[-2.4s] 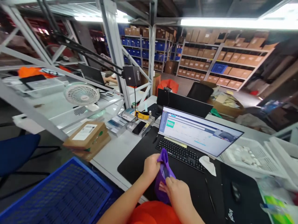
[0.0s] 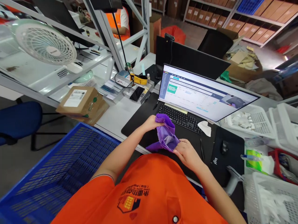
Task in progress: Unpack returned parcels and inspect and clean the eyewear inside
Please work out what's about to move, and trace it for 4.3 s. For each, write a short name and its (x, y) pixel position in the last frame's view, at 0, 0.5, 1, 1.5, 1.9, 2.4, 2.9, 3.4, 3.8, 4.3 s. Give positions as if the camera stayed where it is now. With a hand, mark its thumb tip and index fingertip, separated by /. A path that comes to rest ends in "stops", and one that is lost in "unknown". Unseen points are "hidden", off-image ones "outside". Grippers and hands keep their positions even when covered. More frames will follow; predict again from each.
purple plastic mailer bag: (164, 134) (172, 138) (189, 137) (136, 121) stops
frosted pouch with white eyewear case: (169, 141) (188, 141) (210, 142) (236, 142) (201, 135) (188, 129) (174, 133) (176, 136) (176, 137) (175, 131)
left hand: (164, 125)/(163, 124) (167, 132)/(167, 130) (160, 133)/(159, 136) (124, 128)/(125, 131) (140, 128)/(135, 123) (185, 150)/(184, 131) (169, 141)/(170, 137) (173, 140)/(175, 136) (174, 140)/(172, 141) (172, 129)/(170, 129)
right hand: (174, 149)/(176, 153) (177, 138)/(176, 137) (199, 135)/(198, 134) (250, 143)/(247, 145) (223, 136)/(220, 129) (196, 130)/(195, 125) (196, 127)/(197, 123) (183, 138)/(184, 130) (193, 127)/(190, 125) (196, 125)/(189, 122)

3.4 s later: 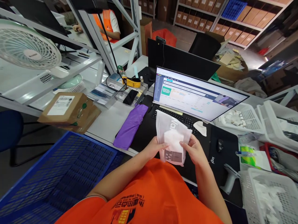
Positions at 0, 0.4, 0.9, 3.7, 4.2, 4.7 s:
frosted pouch with white eyewear case: (172, 139) (173, 141) (171, 134) (159, 150) (162, 142) (159, 138)
left hand: (170, 145)/(171, 140) (171, 145)/(169, 146) (168, 133)/(166, 133) unknown
right hand: (180, 141)/(181, 132) (189, 130)/(186, 128) (192, 128)/(185, 125) (181, 160)/(173, 159) (178, 156)/(174, 155) (174, 151)/(172, 149)

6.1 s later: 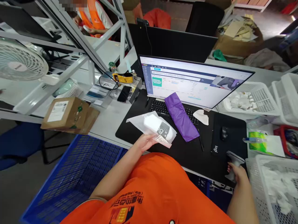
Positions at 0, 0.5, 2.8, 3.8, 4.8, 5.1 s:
frosted pouch with white eyewear case: (155, 128) (151, 124) (147, 133) (152, 135) (151, 136) (151, 138)
gray handheld barcode scanner: (234, 164) (175, 142) hidden (230, 160) stops
left hand: (156, 134)/(158, 128) (152, 139)/(155, 127) (153, 136)/(147, 130) (157, 138)/(150, 132) (156, 140)/(150, 133) (156, 141)/(150, 135)
right hand: (226, 159)/(229, 160) (171, 152)/(169, 143) unknown

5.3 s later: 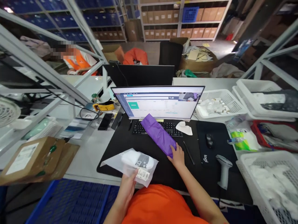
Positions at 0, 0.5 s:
purple plastic mailer bag: (159, 135) (153, 148)
frosted pouch with white eyewear case: (133, 164) (122, 165)
left hand: (137, 168)/(133, 161) (124, 170)/(123, 159)
right hand: (169, 154)/(170, 145) (171, 170)/(167, 164)

